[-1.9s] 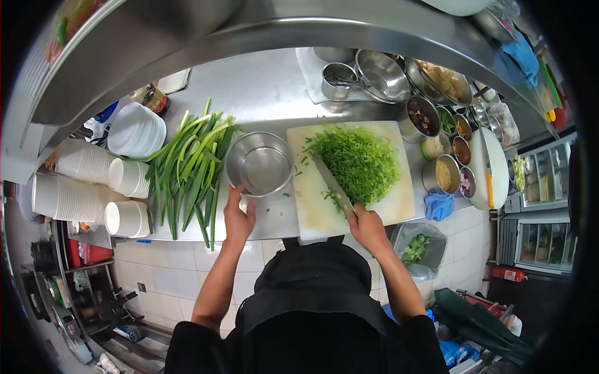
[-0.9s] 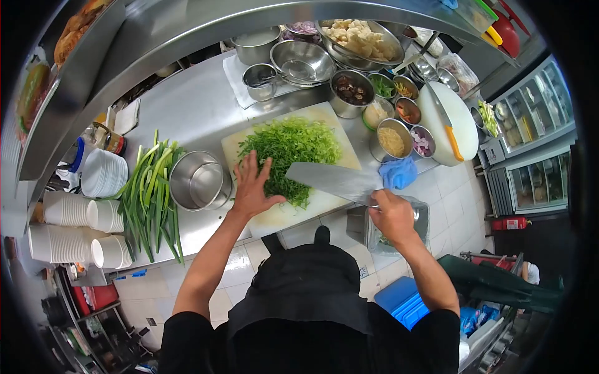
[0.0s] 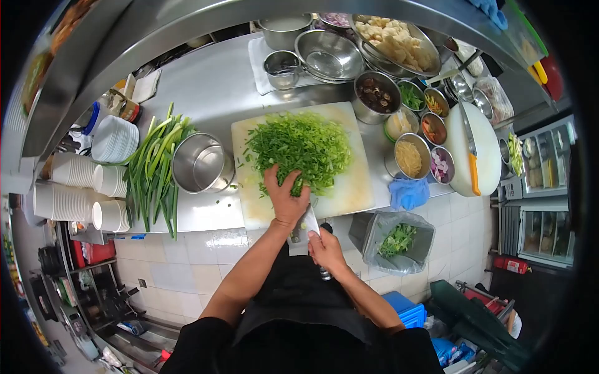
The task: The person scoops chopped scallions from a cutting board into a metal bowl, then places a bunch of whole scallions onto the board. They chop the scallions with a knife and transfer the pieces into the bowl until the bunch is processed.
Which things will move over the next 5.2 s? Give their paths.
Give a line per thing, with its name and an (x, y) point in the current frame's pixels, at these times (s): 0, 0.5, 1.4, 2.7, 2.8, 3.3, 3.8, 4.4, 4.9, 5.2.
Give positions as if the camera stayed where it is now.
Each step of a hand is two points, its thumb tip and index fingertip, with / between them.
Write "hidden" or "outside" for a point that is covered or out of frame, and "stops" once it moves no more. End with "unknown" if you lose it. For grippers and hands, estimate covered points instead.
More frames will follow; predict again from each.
steel cleaver with metal handle: (307, 224) (258, 225) (349, 184) (314, 221) (299, 221) (242, 187) (371, 161) (332, 215) (228, 183) (247, 175)
pile of chopped scallions: (298, 150) (288, 153) (288, 153) (292, 151) (284, 151) (273, 147) (304, 146) (295, 152) (280, 144) (280, 144)
right hand: (310, 231)/(311, 240) (260, 224)/(270, 235) (364, 209)/(363, 219) (315, 233)/(315, 243) (299, 232)/(301, 242) (264, 192)/(269, 201) (381, 182)/(380, 192) (331, 223)/(329, 232) (229, 181)/(235, 190) (273, 184)/(278, 191)

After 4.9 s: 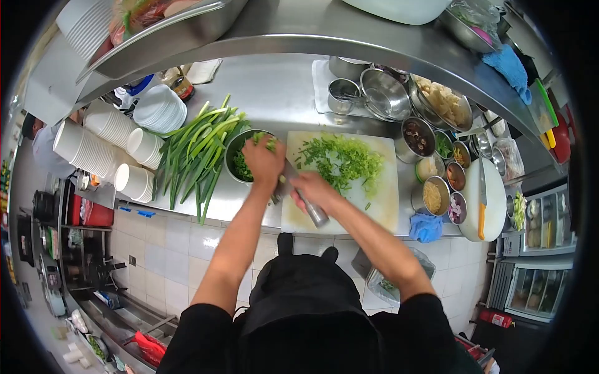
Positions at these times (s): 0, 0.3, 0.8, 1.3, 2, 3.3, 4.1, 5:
steel cleaver with metal handle: (290, 181) (315, 179) (394, 164) (362, 176) (335, 239) (382, 204) (290, 203) (327, 153)
pile of chopped scallions: (343, 162) (343, 162) (344, 171) (342, 181) (340, 178) (352, 184) (257, 156) (254, 153)
left hand: (279, 141)/(269, 134) (273, 145)/(264, 137) (340, 141)/(334, 130) (330, 204)/(326, 166) (349, 204)/(347, 192) (355, 185)/(356, 163) (292, 161)/(286, 149) (328, 180)/(318, 161)
right hand: (291, 180)/(295, 189) (336, 190)/(338, 198) (403, 183)/(404, 182) (388, 201)/(388, 201) (342, 242)/(338, 251) (393, 221)/(390, 230) (299, 202)/(301, 213) (354, 165)/(355, 164)

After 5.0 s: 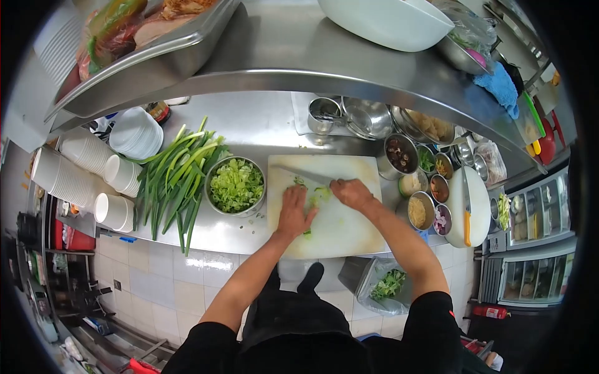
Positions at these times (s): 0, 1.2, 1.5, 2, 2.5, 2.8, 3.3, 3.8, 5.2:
deep round steel bowl: (235, 185) (235, 185) (235, 185) (235, 185) (235, 185) (235, 185) (232, 186) (188, 280) (259, 271)
steel cleaver with metal handle: (309, 176) (347, 236) (302, 245) (267, 182) (263, 180) (271, 209) (343, 185) (347, 195) (347, 195)
pile of chopped scallions: (236, 185) (236, 185) (236, 185) (236, 185) (236, 185) (236, 185) (233, 185) (190, 279) (258, 270)
left hand: (312, 205)/(301, 186) (329, 252)/(326, 218) (301, 218)/(298, 203) (232, 176)/(232, 162) (267, 220)/(255, 190) (252, 199)/(235, 176) (213, 199)/(213, 197) (174, 295)/(172, 292) (240, 280)/(239, 282)
right hand: (338, 188)/(339, 187) (360, 256)/(358, 265) (306, 259)/(308, 271) (279, 203)/(279, 219) (273, 204)/(273, 216) (288, 233)/(292, 247) (345, 205)/(349, 194) (268, 151)/(270, 148) (258, 194)/(261, 187)

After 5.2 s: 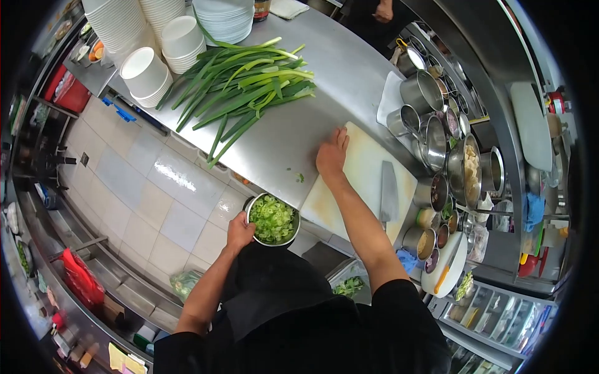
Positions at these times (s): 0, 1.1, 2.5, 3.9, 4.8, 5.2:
deep round steel bowl: (272, 220) (282, 224) (285, 222) (267, 227) (344, 96) (345, 96)
pile of chopped scallions: (271, 219) (282, 222) (284, 221) (265, 226) (347, 92) (348, 93)
left hand: (252, 221)/(249, 223) (261, 224)/(260, 221) (265, 225)/(262, 225) (253, 234)/(252, 235) (334, 96)/(331, 95) (274, 52)/(269, 51)
right hand: (323, 148)/(327, 143) (303, 159)/(309, 152) (332, 146)/(330, 142) (285, 235)/(286, 214) (348, 202)/(352, 189) (291, 128)/(292, 127)

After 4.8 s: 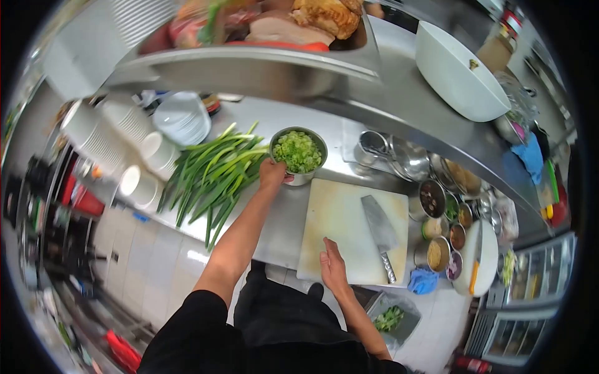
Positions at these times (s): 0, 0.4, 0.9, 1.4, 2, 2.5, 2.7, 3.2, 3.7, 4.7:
steel cleaver with metal handle: (379, 229) (379, 229) (379, 229) (379, 229) (379, 229) (379, 229) (379, 229) (379, 229) (379, 229) (385, 216)
bunch of whole scallions: (213, 174) (213, 174) (227, 187) (243, 201) (307, 216) (304, 216) (304, 216) (304, 216) (306, 214) (308, 213)
single loose scallion leaf: hidden hidden hidden hidden (225, 219) (216, 187) (231, 162) hidden hidden hidden
left hand: (285, 162)/(284, 160) (230, 140)/(228, 140) (233, 158)/(229, 162) (258, 191)/(252, 184) (334, 207)/(332, 190) (226, 169)/(227, 166) (265, 160)/(263, 155) (274, 140)/(281, 132) (349, 203)/(344, 182) (336, 225)/(344, 186)
right hand: (323, 250)/(327, 237) (259, 202)/(262, 201) (229, 166)/(236, 169) (231, 206)/(251, 198) (316, 231)/(331, 232) (323, 242)/(331, 241) (325, 242)/(330, 241) (325, 243)/(330, 242) (347, 238)/(358, 227) (397, 236)/(399, 233)

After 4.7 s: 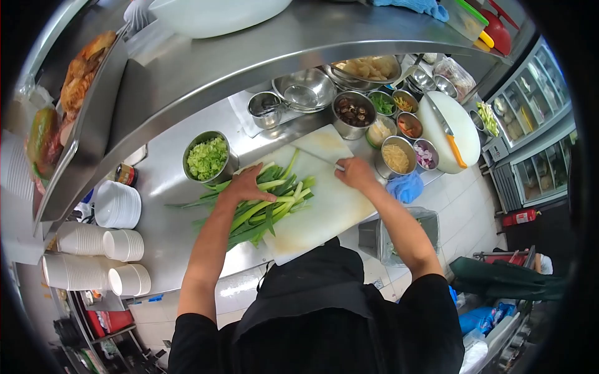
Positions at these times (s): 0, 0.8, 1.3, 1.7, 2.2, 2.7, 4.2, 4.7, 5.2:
steel cleaver with metal handle: (318, 158) (336, 165) (336, 165) (336, 165) (336, 165) (336, 165) (328, 180) (320, 176) (316, 178)
bunch of whole scallions: (259, 201) (255, 208) (252, 205) (255, 204) (255, 207) (248, 208) stops
left hand: (272, 201)/(259, 162) (258, 165)/(259, 164) (250, 164)/(255, 163) (256, 161)/(261, 163) (205, 195)/(211, 189) (277, 168)/(268, 171) (292, 181)/(285, 172) (292, 184)/(299, 171) (295, 182)/(299, 172)
right hand: (337, 170)/(339, 165) (289, 232)/(291, 223) (247, 207)/(246, 189) (284, 185)/(280, 175) (325, 216)/(325, 207) (275, 213)/(273, 212) (342, 202)/(343, 199) (344, 204)/(345, 202) (341, 205)/(341, 203)

